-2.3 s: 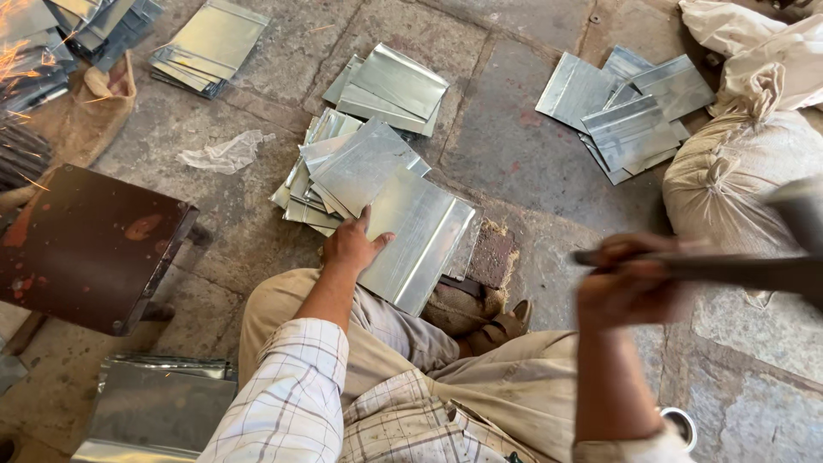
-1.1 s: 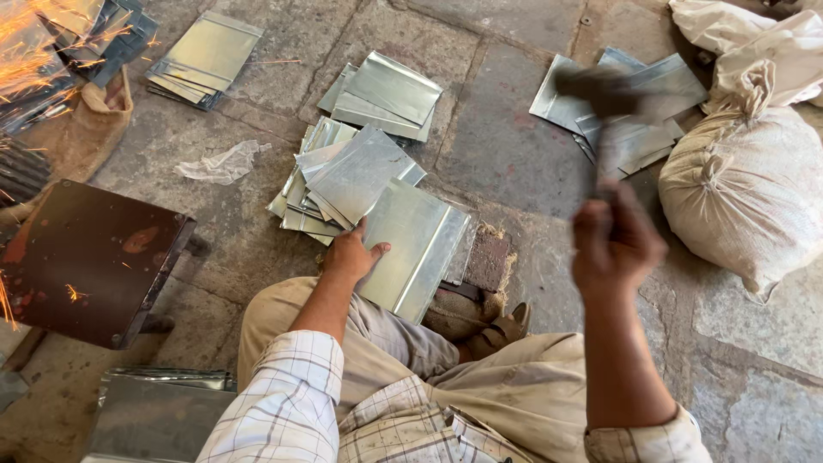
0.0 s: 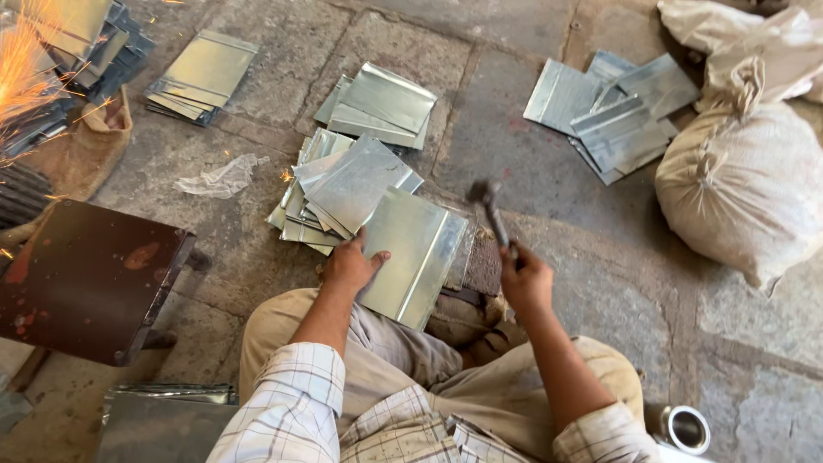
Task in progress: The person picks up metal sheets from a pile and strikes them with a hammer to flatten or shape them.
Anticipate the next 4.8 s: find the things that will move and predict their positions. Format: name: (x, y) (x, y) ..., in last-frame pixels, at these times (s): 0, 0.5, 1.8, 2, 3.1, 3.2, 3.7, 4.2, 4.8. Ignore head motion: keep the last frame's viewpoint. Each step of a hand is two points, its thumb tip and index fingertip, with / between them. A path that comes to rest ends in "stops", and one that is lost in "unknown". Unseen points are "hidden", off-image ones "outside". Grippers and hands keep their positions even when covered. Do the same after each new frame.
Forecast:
hammer: (496, 225) (495, 231) (488, 277) (531, 245) (781, 260) (680, 277) (745, 181) (543, 227) (487, 264)
creased galvanized metal sheet: (408, 257) (409, 258) (412, 243) (424, 269) (426, 271) (424, 272) (426, 271) (425, 270) (420, 265)
left hand: (390, 254)/(360, 226) (392, 255)/(359, 226) (397, 242)/(357, 230) (403, 254)/(370, 238) (404, 253)/(374, 251) stops
right hand: (504, 252)/(514, 242) (505, 259)/(513, 251) (495, 297)/(506, 292) (536, 275)/(539, 276) (666, 265)/(660, 252) (578, 276)/(578, 267) (656, 233)/(661, 224) (541, 266)/(547, 267) (502, 281)/(505, 277)

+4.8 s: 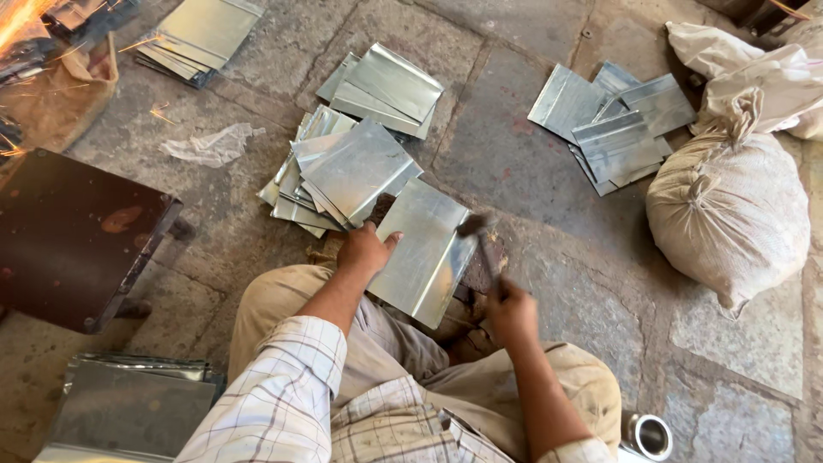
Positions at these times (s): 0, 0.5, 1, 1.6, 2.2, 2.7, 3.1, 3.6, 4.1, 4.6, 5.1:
hammer: (490, 258) (743, 292) (719, 183) (595, 200) (529, 239) (530, 276) (728, 192) (495, 250) (514, 263) (735, 243) (494, 245)
creased galvanized metal sheet: (420, 252) (428, 252) (428, 247) (428, 239) (428, 243) (426, 238) (428, 235) (424, 226) (422, 220) (420, 221) (416, 216)
left hand: (401, 234)/(372, 233) (404, 245)/(368, 237) (401, 239)/(366, 226) (394, 232)/(367, 219) (393, 230)/(369, 224) (391, 227)/(369, 226) (391, 223)/(370, 223) (389, 220)/(371, 224) (390, 222)/(367, 224) (388, 218)/(368, 222) (385, 216)/(367, 220)
right hand: (504, 277)/(506, 272) (603, 279)/(611, 271) (632, 244)/(638, 252) (570, 253)/(578, 254) (524, 274)/(530, 283) (532, 304)/(529, 288) (626, 263)/(645, 250) (504, 289)/(513, 274) (503, 295)/(506, 288) (618, 273)/(627, 273) (504, 289)/(519, 274)

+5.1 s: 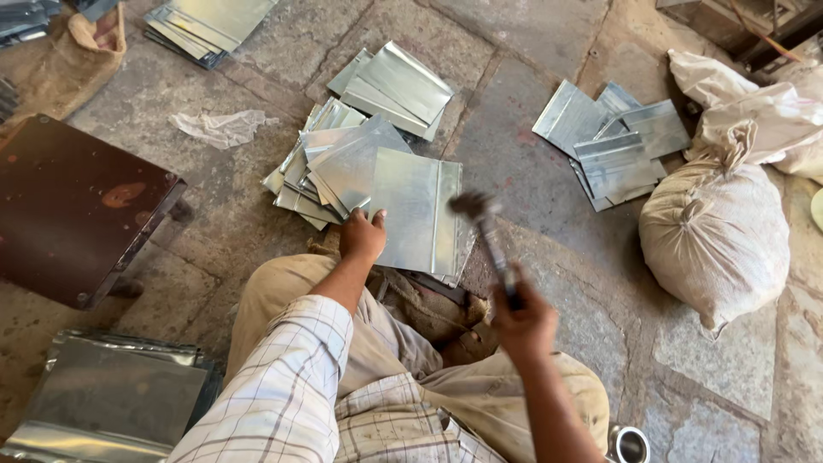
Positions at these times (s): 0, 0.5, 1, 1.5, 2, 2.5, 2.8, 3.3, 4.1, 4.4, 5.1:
hammer: (492, 247) (484, 278) (734, 340) (519, 246) (459, 279) (479, 281) (525, 245) (469, 275) (508, 265) (770, 308) (640, 205)
creased galvanized metal sheet: (414, 212) (412, 207) (410, 202) (407, 201) (406, 198) (407, 200) (407, 199) (413, 204) (419, 233) (419, 241) (412, 249)
left hand: (384, 210)/(364, 212) (384, 208)/(363, 210) (383, 206)/(360, 207) (382, 206)/(358, 206) (379, 204)/(356, 204) (380, 205)/(357, 203) (382, 205)/(358, 206) (385, 208)/(363, 209) (393, 222)/(367, 211) (390, 230)/(361, 211) (389, 237)/(358, 219)
right hand: (499, 290)/(514, 276) (492, 305)/(490, 301) (631, 316)/(646, 291) (519, 292)/(534, 275) (468, 306)/(477, 292) (483, 309)/(484, 307) (521, 290)/(524, 286) (476, 302)/(482, 292) (508, 302)/(522, 285) (733, 304)/(715, 292) (580, 256)/(576, 259)

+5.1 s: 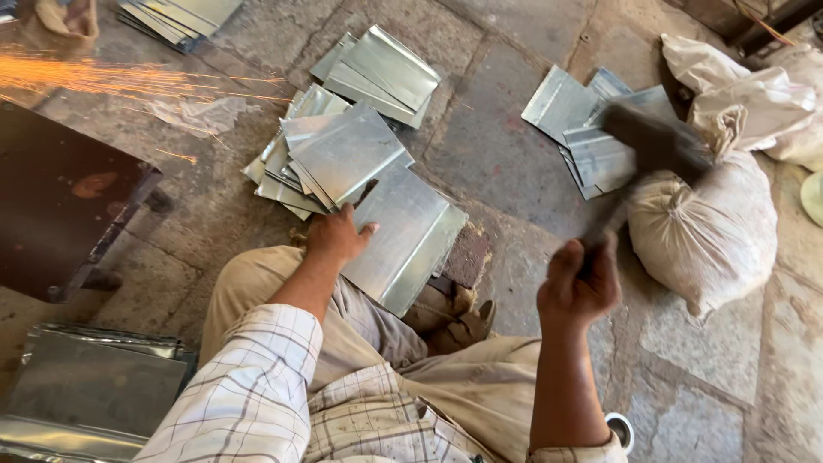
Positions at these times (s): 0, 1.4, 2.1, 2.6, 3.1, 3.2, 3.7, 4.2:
hammer: (626, 193) (666, 191) (556, 223) (503, 278) (488, 293) (487, 298) (486, 295) (733, 331)
creased galvanized metal sheet: (400, 239) (402, 241) (401, 238) (397, 238) (420, 231) (420, 229) (399, 226) (380, 202)
left hand: (376, 227)/(344, 209) (376, 225)/(344, 211) (375, 221)/(344, 210) (377, 224)/(356, 220) (388, 207)/(390, 199) (363, 208)/(377, 200) (368, 229)/(340, 234) (357, 194)/(327, 199)
right hand: (565, 246)/(562, 249) (590, 244)/(591, 239) (518, 257)/(521, 255) (488, 295)/(488, 292) (478, 310)/(477, 310) (478, 311)/(476, 311) (476, 307)/(475, 308) (646, 313)/(645, 311)

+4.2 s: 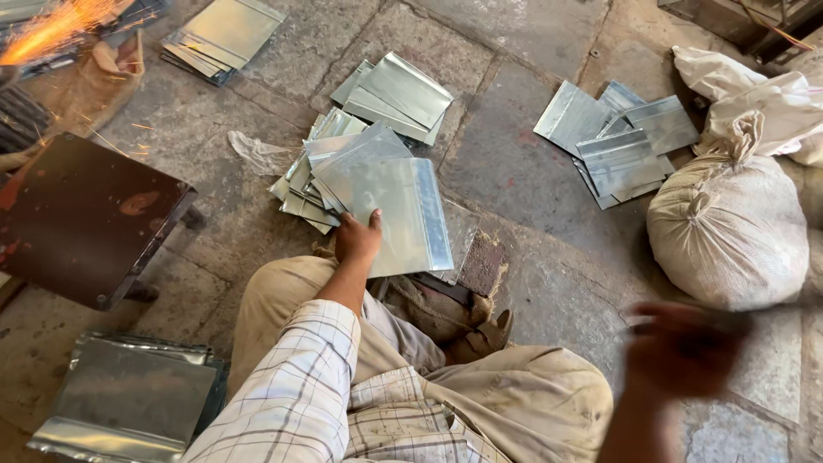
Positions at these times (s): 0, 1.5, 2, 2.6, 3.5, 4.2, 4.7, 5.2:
hammer: (746, 324) (672, 231) (489, 253) (585, 315) (498, 256) (489, 272) (709, 387) (675, 253)
creased galvanized metal sheet: (400, 217) (405, 206) (404, 210) (405, 210) (404, 209) (408, 212) (416, 224) (422, 233)
left hand: (378, 210)/(351, 215) (390, 212)/(357, 213) (387, 209)/(357, 212) (389, 212)/(359, 215) (387, 210)/(357, 212) (390, 212)/(359, 211) (399, 219)/(367, 210) (406, 226)/(372, 210)
right hand: (659, 310)/(659, 308) (601, 276)/(595, 271) (493, 307)/(498, 303) (508, 299)/(510, 295) (499, 303)/(503, 300) (495, 318)/(499, 307) (600, 314)/(622, 306) (615, 277)/(610, 277)

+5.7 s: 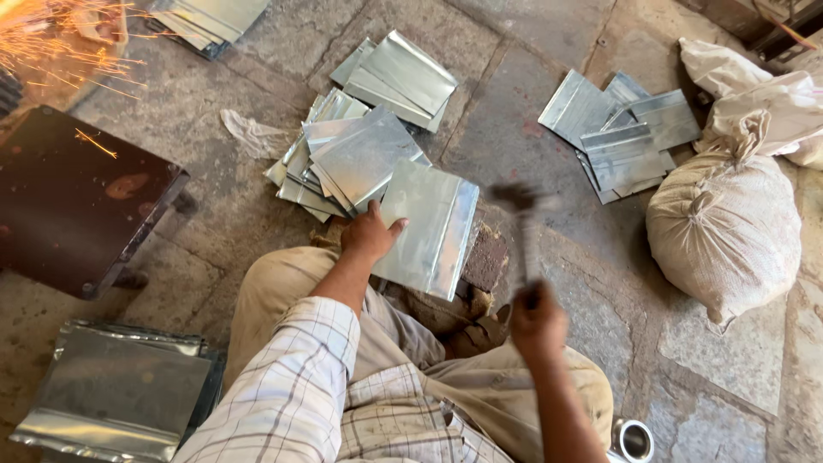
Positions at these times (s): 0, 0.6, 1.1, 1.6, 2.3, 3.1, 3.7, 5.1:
hammer: (530, 244) (493, 249) (612, 330) (748, 331) (723, 267) (761, 353) (742, 227) (657, 145)
creased galvanized metal sheet: (423, 230) (419, 231) (421, 233) (422, 240) (416, 239) stops
right hand: (523, 293)/(527, 294) (494, 303)/(499, 300) (539, 293)/(540, 296) (660, 298)/(667, 302) (639, 274)/(623, 282) (677, 287)/(686, 287) (606, 250)/(607, 255) (629, 198)/(608, 201)

